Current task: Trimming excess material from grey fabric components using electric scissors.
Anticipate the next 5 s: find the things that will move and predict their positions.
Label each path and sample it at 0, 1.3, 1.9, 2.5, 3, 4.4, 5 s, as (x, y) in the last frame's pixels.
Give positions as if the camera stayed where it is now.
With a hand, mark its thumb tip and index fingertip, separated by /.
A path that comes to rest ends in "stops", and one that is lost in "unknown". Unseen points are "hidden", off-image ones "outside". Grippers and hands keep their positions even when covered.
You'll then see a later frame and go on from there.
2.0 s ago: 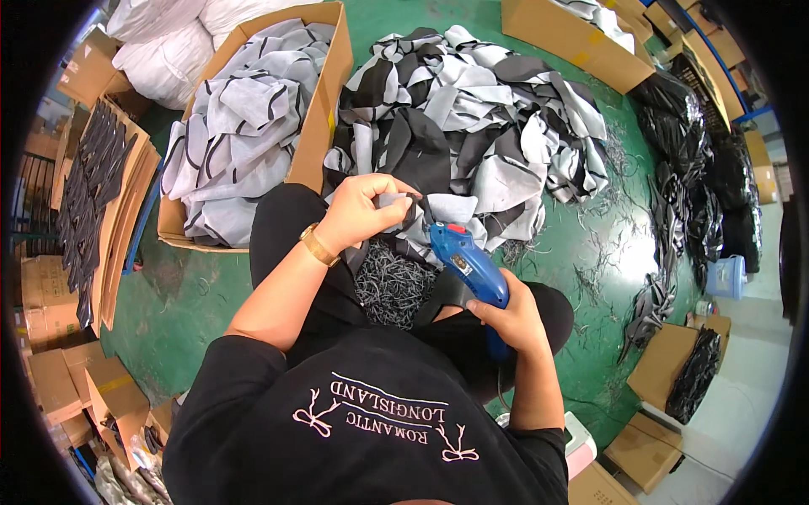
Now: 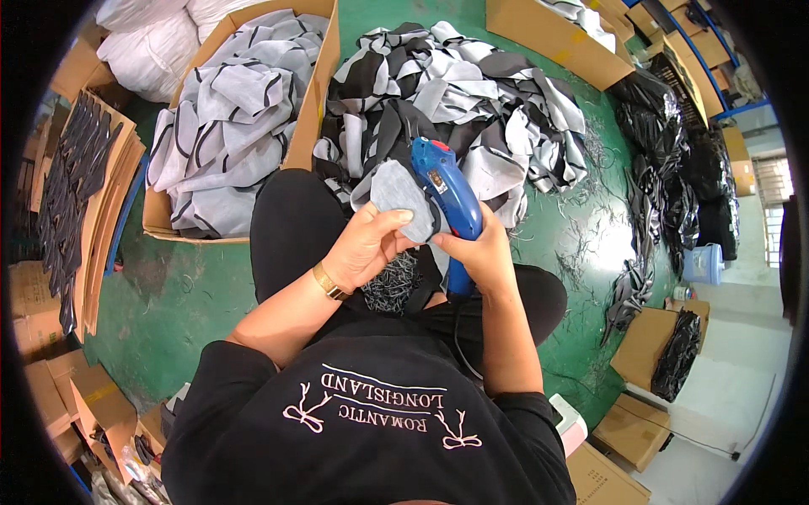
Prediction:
blue electric scissors: (450, 196) (477, 254) (475, 250) (483, 244) (456, 192) (485, 253) (473, 258)
grey and black fabric piece: (404, 205) (383, 172) (380, 173) (395, 188) (408, 198) (398, 205) (391, 200)
left hand: (405, 206)/(417, 194) (417, 182)/(416, 171) (415, 186)/(411, 175) (412, 221)/(415, 188) (421, 198)/(424, 187) (402, 189)/(409, 172) (405, 207)/(411, 186)
right hand: (433, 240)/(451, 209) (469, 294)/(482, 270) (465, 290)/(475, 267) (476, 287)/(479, 260) (440, 239)/(462, 216) (480, 298)/(484, 271) (470, 304)/(473, 278)

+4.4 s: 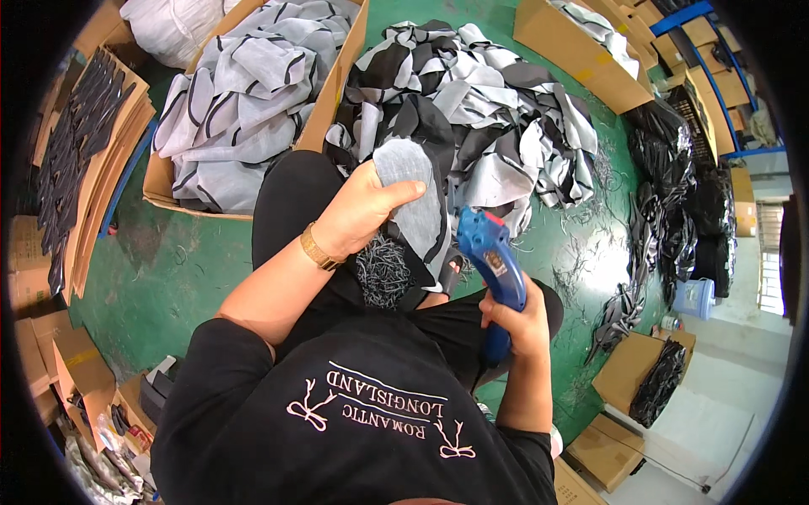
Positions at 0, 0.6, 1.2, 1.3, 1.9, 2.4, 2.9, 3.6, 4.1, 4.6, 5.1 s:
blue electric scissors: (494, 261) (481, 264) (473, 187) (466, 192) (484, 281) (480, 276) (506, 246) (487, 262) (487, 263) (479, 203) (497, 211)
grey and black fabric piece: (415, 202) (409, 196) (429, 223) (425, 226) (421, 219) (423, 223) (418, 212) (414, 206) (406, 223) (437, 202) (430, 196)
left hand: (422, 186)/(431, 170) (423, 206)/(431, 185) (435, 208)/(445, 197) (434, 199)/(443, 188) (430, 188)/(440, 170) (440, 213)/(453, 176) (426, 184)/(434, 169) (425, 204)/(407, 202) (412, 237)/(392, 221) (445, 250)/(441, 247) (413, 173)/(433, 179)
right hand: (484, 306)/(490, 279) (473, 310)/(478, 285) (447, 233)/(471, 213) (444, 239)/(467, 217) (484, 323)/(477, 301) (480, 320)/(467, 299) (489, 287)/(494, 267) (479, 304)/(489, 279) (483, 307)/(490, 278) (459, 250)/(476, 230) (471, 257)/(489, 233)

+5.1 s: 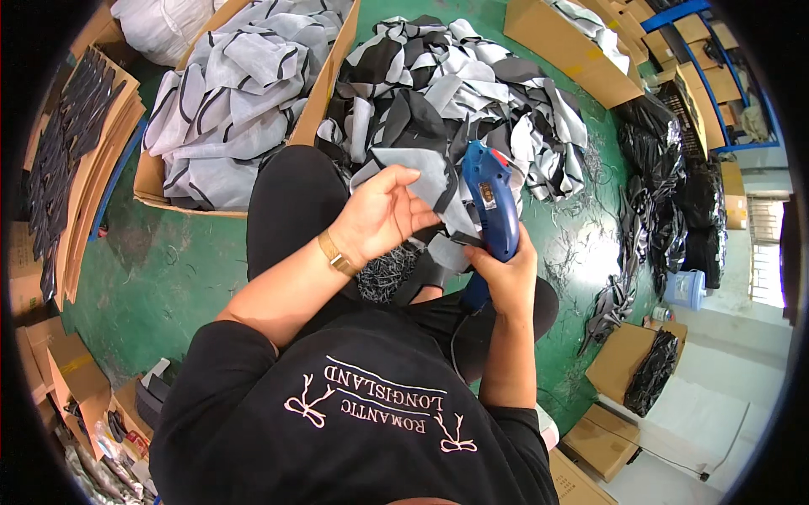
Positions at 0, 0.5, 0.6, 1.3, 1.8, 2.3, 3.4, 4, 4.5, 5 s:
blue electric scissors: (493, 205) (478, 213) (479, 214) (484, 258) (494, 258) (509, 214) (501, 263) (480, 181) (489, 263) (477, 277)
grey and black fabric piece: (427, 189) (427, 194) (428, 198) (428, 170) (426, 179) (439, 190) (430, 191) (436, 195) stops
left hand: (411, 166)/(430, 173) (432, 172)/(449, 175) (429, 170)/(444, 174) (439, 175)/(440, 156) (443, 189)/(451, 171) (447, 189)/(451, 175) (448, 209)/(450, 190) (452, 234)/(461, 213) (436, 192)/(445, 180) (439, 202)/(447, 187)
right hand: (468, 250)/(485, 226) (462, 256)/(478, 230) (462, 256)/(478, 233) (469, 299)/(477, 272) (483, 300)/(490, 275) (491, 258)/(501, 236) (490, 306)/(496, 282) (461, 227)/(483, 204) (487, 302)/(474, 283) (473, 317)/(465, 297)

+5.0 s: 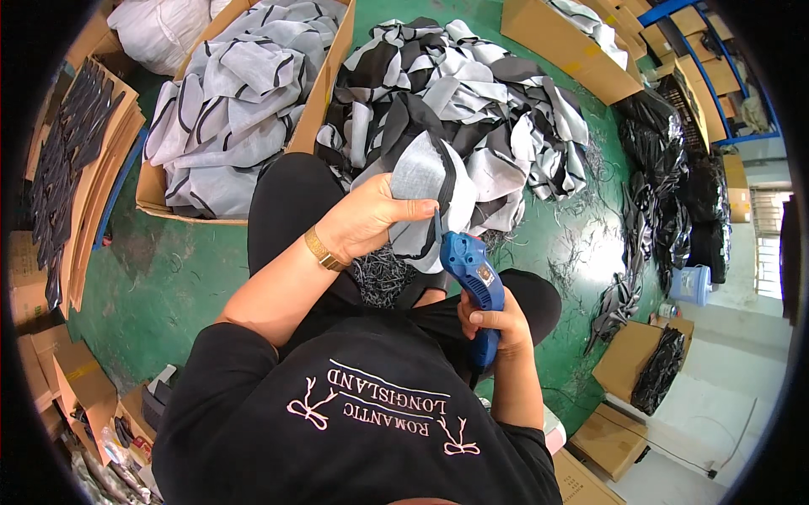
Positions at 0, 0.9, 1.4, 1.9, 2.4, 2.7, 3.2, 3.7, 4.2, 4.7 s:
blue electric scissors: (477, 280) (481, 187) (491, 249) (474, 261) (482, 256) (484, 261) (485, 263) (495, 240) (478, 267) (502, 235)
grey and black fabric piece: (430, 202) (437, 232) (417, 207) (416, 202) (419, 214) (416, 214) (417, 219) (409, 233) (416, 215) (413, 219)
left hand: (435, 206)/(443, 190) (446, 230)/(461, 220) (418, 176)/(426, 170) (412, 167)/(422, 166) (421, 176)/(431, 175) (422, 176)/(432, 174) (426, 177)/(435, 169) (427, 193)/(432, 194) (420, 184)/(426, 165) (413, 187)/(417, 165)
right hand: (473, 320)/(466, 300) (459, 237)/(479, 215) (476, 288)/(485, 263) (464, 300)/(470, 274) (471, 300)/(479, 276) (475, 305)/(481, 279) (475, 307)/(480, 282) (480, 287)/(485, 261) (471, 308)/(477, 281) (488, 278)/(489, 253)

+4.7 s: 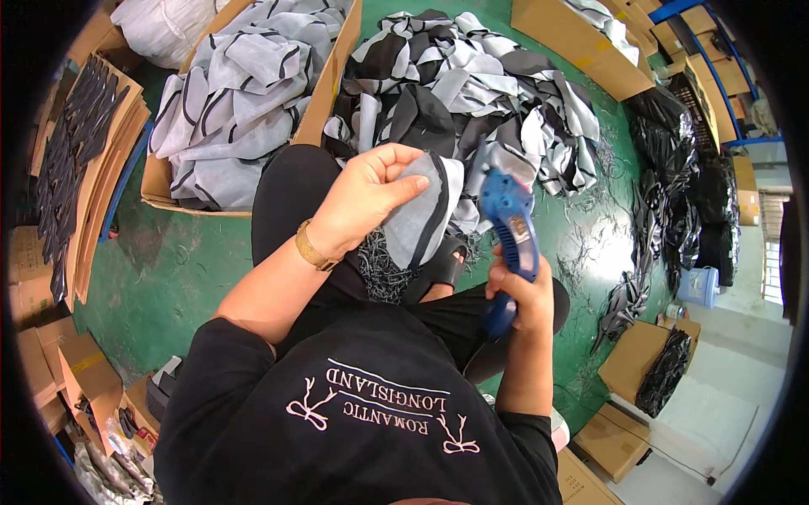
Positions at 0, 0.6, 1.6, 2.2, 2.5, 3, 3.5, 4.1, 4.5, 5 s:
blue electric scissors: (512, 231) (549, 207) (518, 188) (536, 204) (506, 201) (513, 204) (499, 202) (479, 195) (486, 205) (538, 171)
grey and black fabric piece: (422, 212) (232, 99) (232, 99) (232, 99) (232, 99) (232, 99) (232, 99) (232, 99) (232, 99) hidden
grey and black fabric piece: (422, 120) (422, 120) (471, 183) (452, 276) (435, 242) (451, 251) (445, 250) (427, 239) (426, 235) (438, 208)
grey and black fabric piece: hidden hidden (154, 119) (154, 119) (154, 119) (154, 119) (166, 115) (220, 100) (259, 98) hidden
left hand: (422, 179)/(427, 157) (385, 104)/(377, 89) (498, 200)/(499, 188) (444, 255)/(447, 264) (427, 188)/(446, 195) (206, 112)/(203, 110) (163, 118)/(152, 135) (287, 118)/(272, 89) (293, 113)/(296, 96) (312, 128)/(326, 113)
right hand: (497, 274)/(498, 249) (538, 229)/(531, 216) (505, 223)/(514, 202) (526, 239)/(517, 214) (499, 235)/(494, 214) (507, 238)/(505, 223) (492, 229)/(496, 225) (471, 223)/(479, 218) (477, 231)/(483, 221) (520, 223)/(519, 187)

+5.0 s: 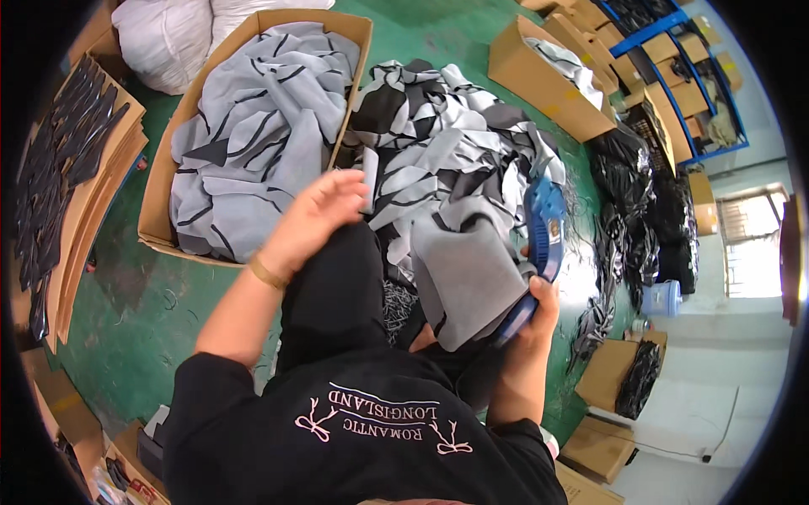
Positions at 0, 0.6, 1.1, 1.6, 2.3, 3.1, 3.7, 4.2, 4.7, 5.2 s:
blue electric scissors: (545, 240) (542, 267) (523, 264) (477, 275) (491, 310) (495, 307) (494, 314) (498, 309) (489, 262) (497, 313)
grey and black fabric piece: (465, 271) (475, 283) (469, 295) (443, 264) (430, 233) (441, 242) (441, 235) (445, 246) (454, 263) (448, 249)
left hand: (354, 196)/(360, 179) (418, 267)/(446, 256) (446, 279)/(447, 265) (466, 290)/(467, 270) (456, 248)/(454, 241) (459, 269)/(456, 241) (460, 263)/(458, 247) (460, 279)/(461, 254) (475, 283)/(474, 266) (461, 255)/(456, 238)
right hand: (535, 282)/(527, 251) (531, 289)/(525, 273) (513, 281)/(511, 272) (462, 310)/(475, 282) (485, 344)/(489, 323) (493, 343)/(493, 318) (493, 349)/(492, 326) (497, 347)/(494, 327) (476, 300)/(489, 279) (495, 350)/(493, 327)

